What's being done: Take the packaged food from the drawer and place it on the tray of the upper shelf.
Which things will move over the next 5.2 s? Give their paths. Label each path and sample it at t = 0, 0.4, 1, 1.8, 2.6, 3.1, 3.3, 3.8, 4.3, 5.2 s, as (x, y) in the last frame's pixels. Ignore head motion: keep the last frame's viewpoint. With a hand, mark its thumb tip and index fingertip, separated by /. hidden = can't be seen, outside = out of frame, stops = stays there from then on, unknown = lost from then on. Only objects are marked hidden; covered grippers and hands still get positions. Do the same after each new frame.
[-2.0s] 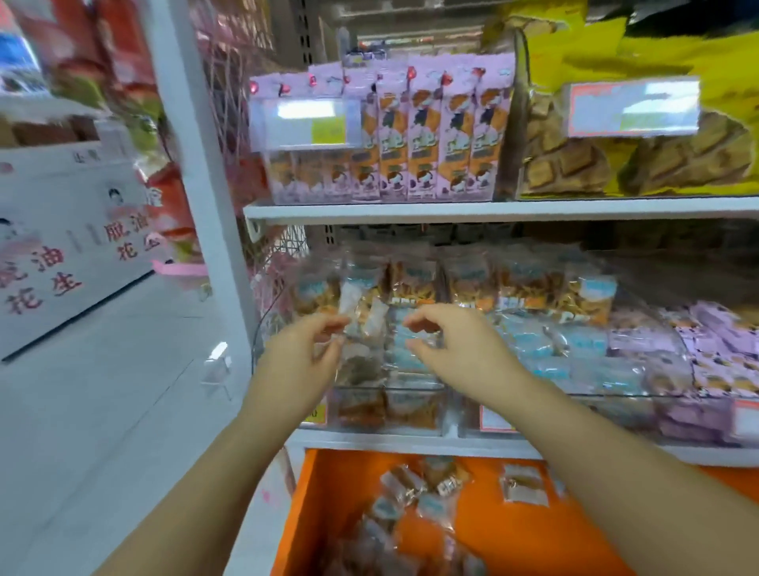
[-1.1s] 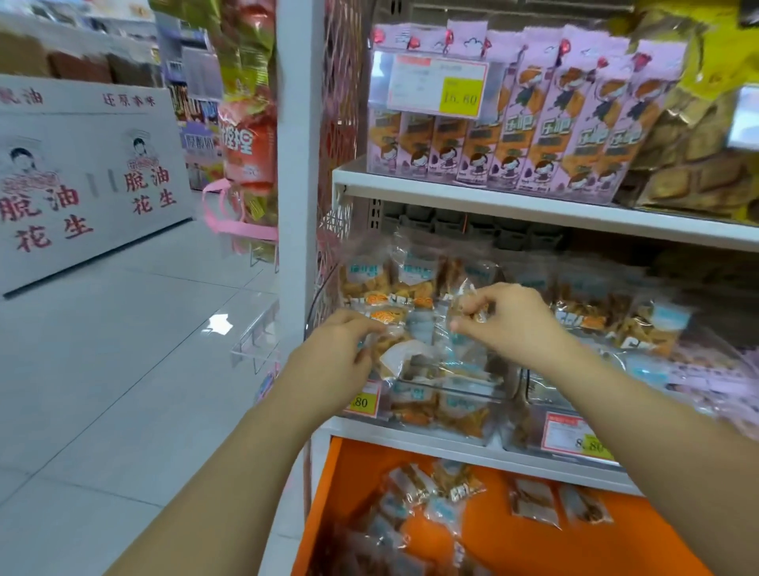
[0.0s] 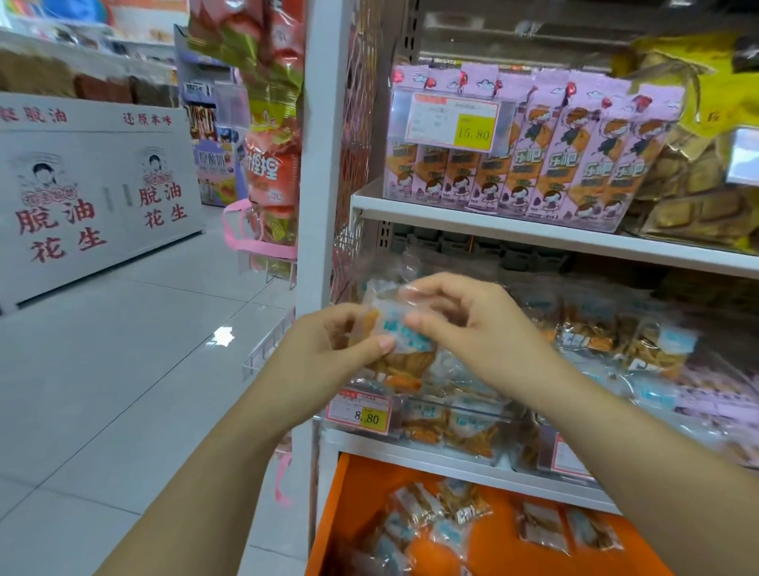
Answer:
stack of clear snack packets with teal labels: (397, 342) (354, 307) (400, 335) (389, 328) (386, 322) (337, 314) (335, 312) (433, 360) (541, 348) (669, 365)
left hand: (394, 333)/(399, 318) (343, 306)/(340, 295) (418, 335)/(419, 334) (388, 331)/(398, 324) (389, 324)/(386, 310) (345, 307)/(324, 288) (344, 308)/(320, 289) (425, 344)/(429, 348) (579, 349)/(555, 351) (691, 369)/(670, 338)
right hand: (404, 311)/(394, 290) (408, 375)/(391, 359) (480, 307)/(494, 290) (459, 352)/(465, 323) (416, 334)/(423, 264) (407, 355)/(401, 324) (439, 314)/(432, 321) (463, 397)/(462, 370) (581, 428)/(579, 331) (720, 392)/(731, 336)

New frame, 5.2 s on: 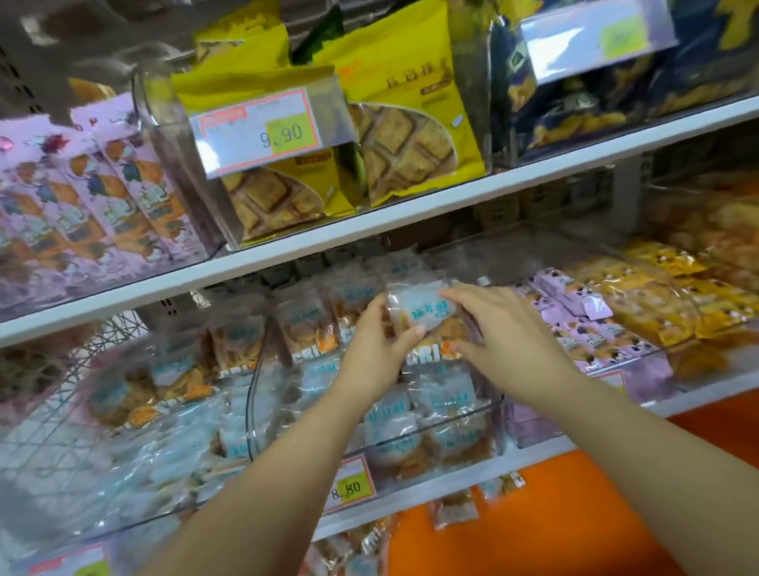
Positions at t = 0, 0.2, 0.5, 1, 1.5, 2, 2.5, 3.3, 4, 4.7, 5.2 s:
small bunch of clear snack packets: (370, 534) (370, 534) (370, 534) (370, 534) (370, 534) (370, 534) (370, 534) (370, 534) (370, 534) (376, 563) (381, 567)
handful of clear snack packets: (325, 562) (325, 562) (325, 562) (325, 562) (325, 562) (325, 562) (325, 562) (325, 562) outside outside outside
left hand: (426, 324)/(409, 299) (435, 331)/(380, 272) (440, 357)/(397, 277) (434, 366)/(410, 296) (427, 363)/(417, 303) (324, 556)/(346, 554) outside outside outside outside outside
right hand: (448, 338)/(435, 279) (452, 345)/(438, 287) (450, 338)/(438, 281) (456, 346)/(440, 291) (461, 342)/(444, 317) (378, 555)/(370, 555) outside outside/(386, 572) (368, 556)/outside outside outside

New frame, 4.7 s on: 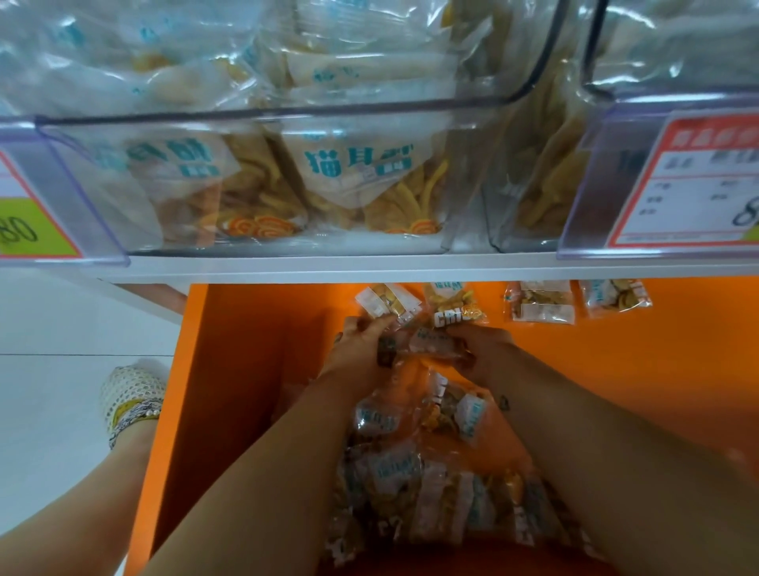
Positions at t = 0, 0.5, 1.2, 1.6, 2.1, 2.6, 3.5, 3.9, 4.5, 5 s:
small bunch of clear snack packets: (449, 306) (460, 313) (583, 406) hidden hidden hidden hidden hidden hidden hidden
handful of clear snack packets: (389, 311) (394, 334) (411, 393) hidden outside outside stops
left hand: (384, 368)/(394, 314) (384, 369)/(394, 338) (390, 411)/(428, 379) unknown
right hand: (437, 334)/(443, 335) (469, 346)/(470, 339) (595, 430)/(607, 435) unknown

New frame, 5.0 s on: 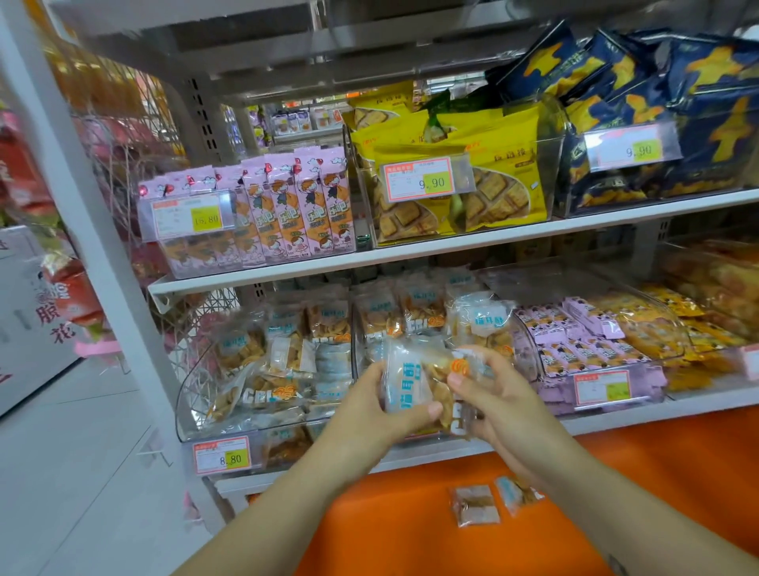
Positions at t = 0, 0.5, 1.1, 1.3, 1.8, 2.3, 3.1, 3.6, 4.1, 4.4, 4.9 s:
small bunch of clear snack packets: (425, 385) (414, 330) (425, 319) (423, 318) (430, 321) (433, 322) (431, 319) (433, 319) (427, 317) stops
left hand: (440, 408)/(422, 372) (418, 341)/(396, 298) (420, 326)/(419, 282) (419, 323)/(393, 295) (432, 331)/(401, 292) (429, 327)/(401, 291) (428, 328)/(402, 284) (442, 332)/(424, 299) (432, 335)/(422, 299) (402, 353)/(407, 332) (224, 395)/(235, 375)
right hand: (444, 376)/(447, 346) (478, 349)/(476, 318) (484, 342)/(480, 326) (483, 344)/(480, 328) (476, 353)/(467, 323) (490, 348)/(465, 318) (486, 353)/(466, 320) (484, 351)/(466, 318) (483, 347)/(466, 323) (463, 361)/(450, 344) (284, 387)/(273, 367)

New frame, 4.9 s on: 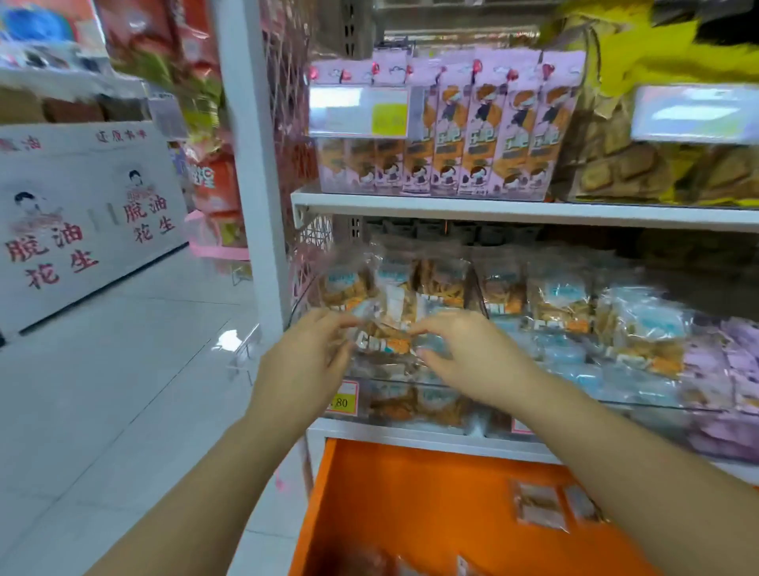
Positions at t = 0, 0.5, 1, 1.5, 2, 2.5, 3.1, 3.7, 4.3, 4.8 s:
handful of clear snack packets: (385, 333) (371, 332) (364, 311) (313, 325) (331, 334) (384, 335) (289, 300) (304, 306) (402, 356) (424, 340)
left hand: (350, 334)/(362, 315) (344, 347)/(349, 314) (334, 311)/(345, 322) (310, 322)/(305, 320) (312, 315)/(329, 324) (356, 316)/(382, 324) (290, 295)/(274, 283) (310, 304)/(270, 271) (384, 343)/(382, 326) (436, 344)/(405, 307)
right hand: (415, 342)/(401, 317) (375, 353)/(373, 312) (417, 291)/(407, 293) (405, 356)/(398, 343) (419, 306)/(427, 292) (399, 313)/(408, 327) (361, 355)/(357, 314) (398, 299)/(396, 294) (416, 309)/(398, 317) (445, 306)/(431, 311)

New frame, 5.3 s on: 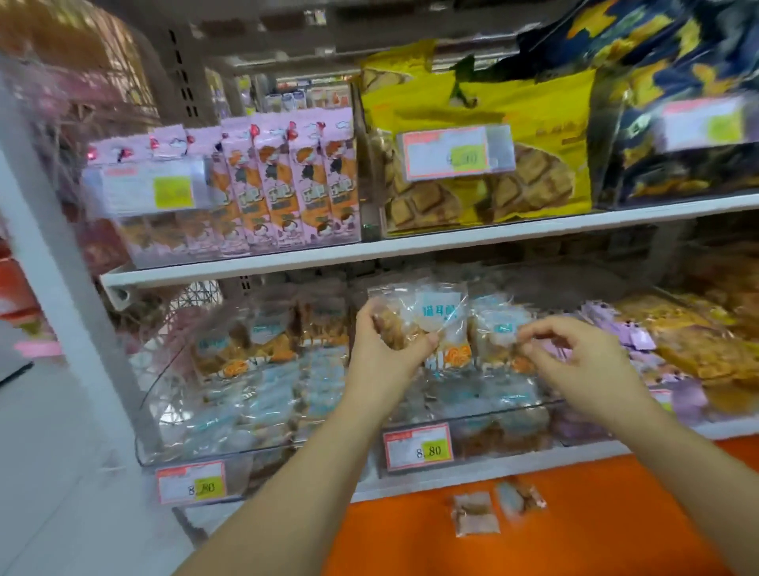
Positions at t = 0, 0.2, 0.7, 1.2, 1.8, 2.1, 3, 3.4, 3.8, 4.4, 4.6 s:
handful of clear snack packets: (427, 327) (440, 321) (447, 331) (444, 339) (451, 341) (451, 339) (447, 334) (446, 335) (448, 337) (457, 348) (456, 350)
left hand: (437, 330)/(390, 298) (449, 325)/(406, 297) (452, 346)/(396, 289) (437, 354)/(439, 314) (454, 352)/(403, 299) (466, 356)/(428, 290) (439, 364)/(449, 297) (454, 369)/(461, 310) (450, 373)/(461, 304) (450, 369)/(450, 301) (434, 377)/(438, 340)
right hand: (520, 345)/(514, 339) (519, 364)/(504, 342) (508, 364)/(493, 320) (541, 354)/(488, 324) (493, 355)/(489, 348) (496, 402)/(468, 354) (540, 371)/(489, 334) (537, 371)/(488, 335) (529, 376)/(480, 332) (501, 378)/(486, 365) (493, 402)/(477, 390)

